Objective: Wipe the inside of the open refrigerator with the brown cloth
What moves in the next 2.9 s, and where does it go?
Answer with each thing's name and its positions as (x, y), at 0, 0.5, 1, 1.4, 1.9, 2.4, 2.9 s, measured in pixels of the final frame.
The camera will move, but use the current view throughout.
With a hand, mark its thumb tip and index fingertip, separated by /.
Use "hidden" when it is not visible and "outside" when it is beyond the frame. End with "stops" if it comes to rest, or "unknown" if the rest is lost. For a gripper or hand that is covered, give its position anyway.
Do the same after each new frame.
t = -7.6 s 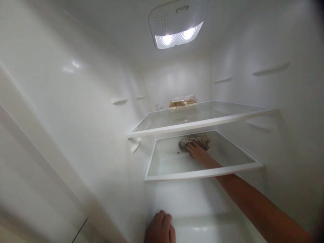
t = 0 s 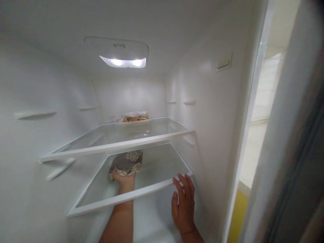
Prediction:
brown patterned cloth: (127, 163) (109, 204) (79, 206) (138, 185) (165, 172) (99, 184) (164, 164)
left hand: (134, 157)/(137, 154) (96, 208)/(100, 193) (101, 225)/(97, 196) (151, 208)/(153, 182) (176, 183)/(178, 168) (124, 186)/(121, 173) (178, 179)/(175, 163)
right hand: (177, 193)/(174, 180) (177, 193)/(173, 180) (176, 196)/(173, 181) (184, 194)/(177, 174) (190, 187)/(185, 165) (183, 200)/(174, 175) (183, 203)/(179, 174)

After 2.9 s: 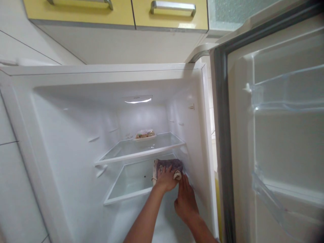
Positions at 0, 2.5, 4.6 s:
brown patterned cloth: (168, 169) hidden (167, 159)
right hand: (183, 200)/(179, 177) (181, 191)/(177, 179) (181, 198)/(175, 178)

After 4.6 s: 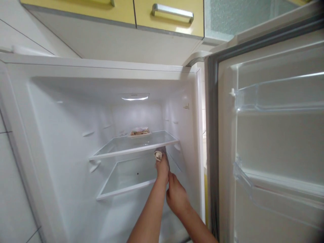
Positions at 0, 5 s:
brown patterned cloth: (161, 155) (173, 151)
left hand: (167, 150)/(168, 151) (113, 205)/(117, 192)
right hand: (173, 191)/(168, 173) (161, 154)/(161, 150)

